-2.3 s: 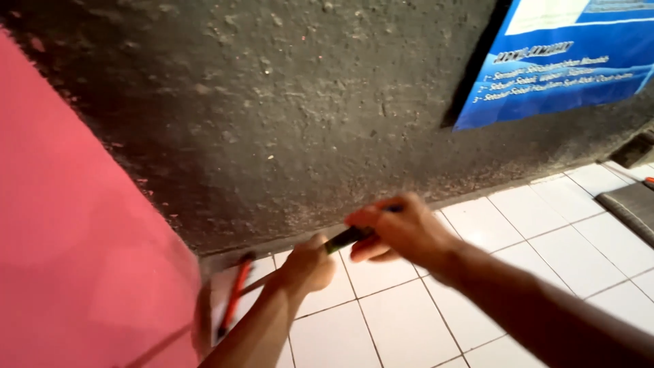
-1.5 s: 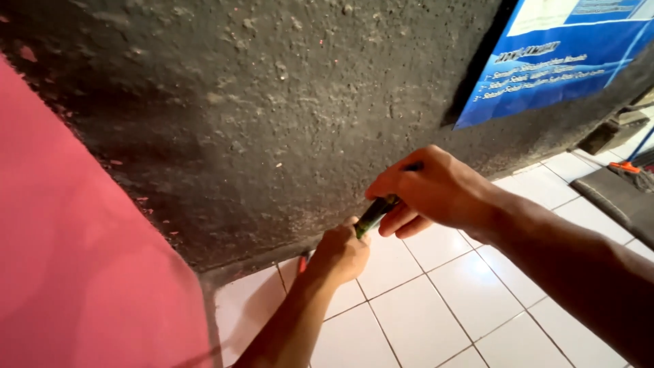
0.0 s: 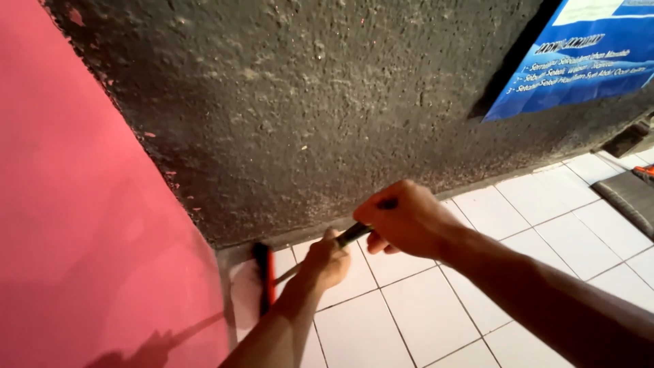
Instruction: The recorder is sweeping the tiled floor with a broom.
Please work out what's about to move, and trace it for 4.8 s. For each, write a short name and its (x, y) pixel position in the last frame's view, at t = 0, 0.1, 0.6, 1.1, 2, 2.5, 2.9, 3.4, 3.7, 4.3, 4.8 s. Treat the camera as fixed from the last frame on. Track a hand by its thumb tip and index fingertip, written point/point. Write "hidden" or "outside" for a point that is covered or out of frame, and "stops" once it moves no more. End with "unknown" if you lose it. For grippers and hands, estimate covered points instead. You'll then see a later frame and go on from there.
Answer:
broom with red head and dark green grip: (346, 237) (361, 230) (326, 247) (385, 211) (375, 212) (364, 239) (441, 186) (395, 209) (451, 188) (416, 196) (484, 166)
left hand: (341, 246)/(338, 244) (357, 236)/(351, 230) (319, 257)/(312, 246) (375, 220)/(369, 215) (368, 220)/(363, 218) (356, 252)/(348, 248) (423, 200)/(417, 198) (375, 226)/(369, 222) (428, 205)/(422, 201) (390, 215)/(382, 211) (464, 182)/(453, 180)
right hand: (360, 212)/(361, 225) (367, 202)/(370, 214) (349, 226)/(342, 233) (398, 175)/(394, 190) (382, 176)/(387, 192) (390, 210)/(385, 222) (471, 147)/(468, 162) (434, 178)/(426, 188) (490, 151)/(485, 165) (465, 159)/(449, 167) (523, 126)/(520, 139)

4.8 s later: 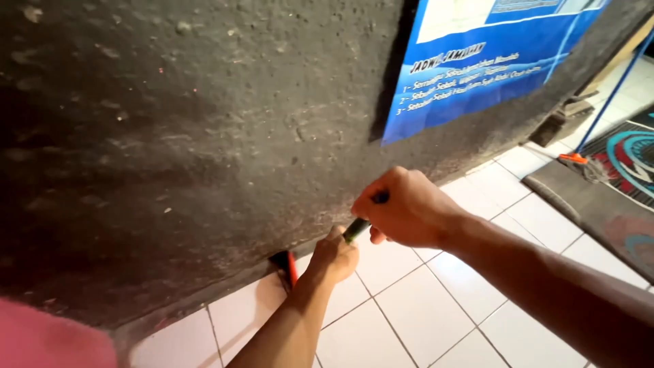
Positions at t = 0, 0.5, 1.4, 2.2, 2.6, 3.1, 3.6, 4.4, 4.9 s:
broom with red head and dark green grip: (353, 232) (300, 270) (311, 282) (288, 319) outside outside outside (423, 290) (390, 355)
left hand: (350, 240)/(343, 236) (287, 287)/(287, 279) (299, 291)/(298, 280) (292, 312)/(286, 301) outside (306, 346)/(302, 340) outside/(263, 360) (401, 289)/(386, 283) (370, 348)/(353, 347)
right hand: (354, 206)/(360, 217) (315, 232)/(315, 246) (336, 251)/(326, 262) (264, 323)/(275, 332) outside outside outside (476, 267)/(466, 280) (450, 348)/(443, 360)

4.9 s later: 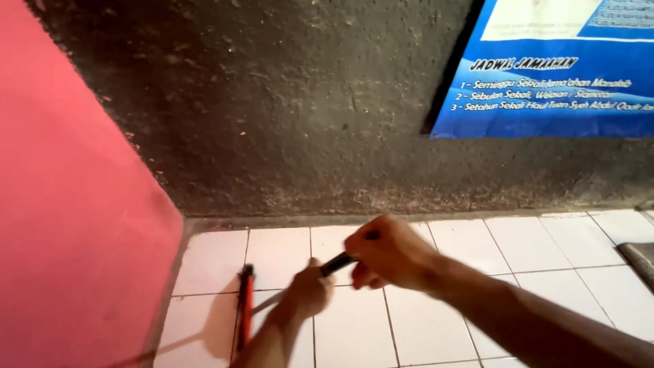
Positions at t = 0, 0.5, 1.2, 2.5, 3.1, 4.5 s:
broom with red head and dark green grip: (330, 267) (356, 242) (326, 343) (324, 348) (363, 352) (495, 328)
left hand: (330, 275)/(320, 272) (357, 252)/(347, 247) (338, 342)/(325, 337) (334, 343)/(324, 331) (364, 356)/(360, 349) (469, 326)/(447, 314)
right hand: (349, 243)/(347, 259) (373, 205)/(374, 224) (329, 337)/(339, 345) (328, 352)/(340, 355) (371, 362)/outside (577, 315)/(566, 326)

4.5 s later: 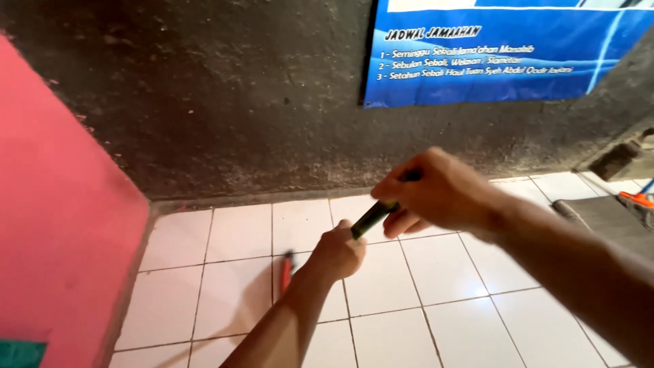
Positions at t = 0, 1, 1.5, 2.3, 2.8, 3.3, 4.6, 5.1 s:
broom with red head and dark green grip: (362, 226) (429, 222) (460, 231) (363, 251) (423, 219) (344, 272) (413, 239) (433, 209)
left hand: (361, 238)/(350, 235) (421, 235)/(406, 232) (458, 243)/(445, 237) (351, 263)/(342, 257) (417, 230)/(410, 226) (333, 279)/(333, 278) (409, 249)/(401, 246) (421, 221)/(418, 221)
right hand: (375, 187)/(379, 202) (449, 186)/(452, 200) (479, 201)/(486, 220) (395, 229)/(389, 240) (443, 187)/(446, 200) (374, 250)/(367, 261) (434, 207)/(443, 230) (450, 169)/(452, 182)

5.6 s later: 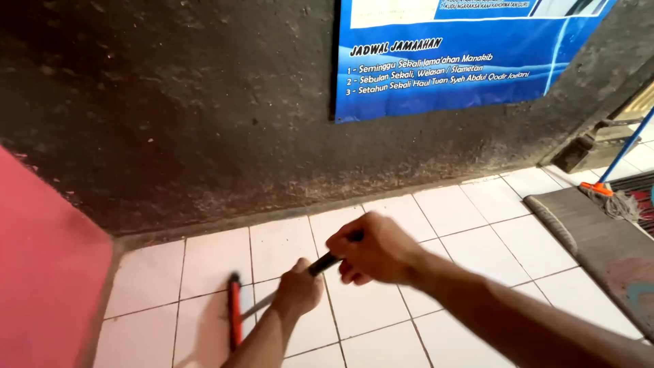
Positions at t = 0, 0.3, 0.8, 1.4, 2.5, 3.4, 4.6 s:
broom with red head and dark green grip: (319, 266) (344, 230) (279, 231) (313, 211) (302, 204) (275, 215) (339, 175)
left hand: (314, 276)/(309, 274) (353, 238)/(345, 236) (282, 245)/(276, 245) (325, 225)/(319, 222) (327, 209)/(325, 212) (284, 228)/(279, 230) (343, 191)/(339, 193)
right hand: (331, 242)/(332, 256) (343, 201)/(353, 217) (274, 193)/(280, 206) (295, 178)/(303, 195) (280, 166)/(287, 177) (262, 180)/(267, 193) (341, 134)/(344, 148)

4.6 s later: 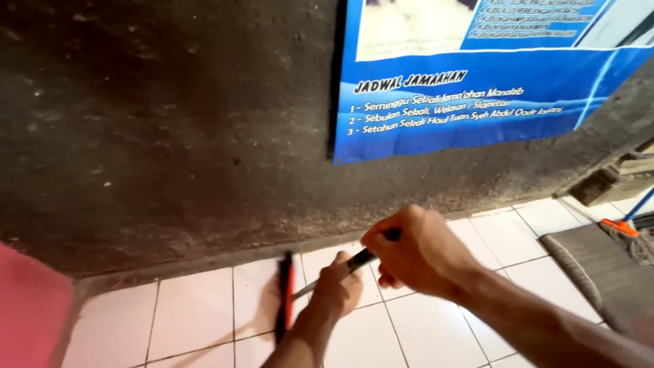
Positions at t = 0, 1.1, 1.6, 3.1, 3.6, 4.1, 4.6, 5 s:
broom with red head and dark green grip: (356, 262) (376, 250) (386, 220) (355, 267) (427, 206) (315, 242) (394, 203) (307, 229)
left hand: (358, 268)/(351, 267) (369, 261)/(362, 259) (378, 240)/(365, 231) (347, 276)/(340, 273) (415, 222)/(407, 220) (314, 255)/(309, 248) (392, 217)/(383, 214) (305, 244)/(299, 237)
right hand: (364, 233)/(367, 247) (396, 219)/(399, 230) (413, 177)/(410, 194) (386, 245)/(380, 258) (456, 162)/(449, 180) (332, 216)/(327, 226) (405, 161)/(403, 178) (322, 196)/(319, 209)

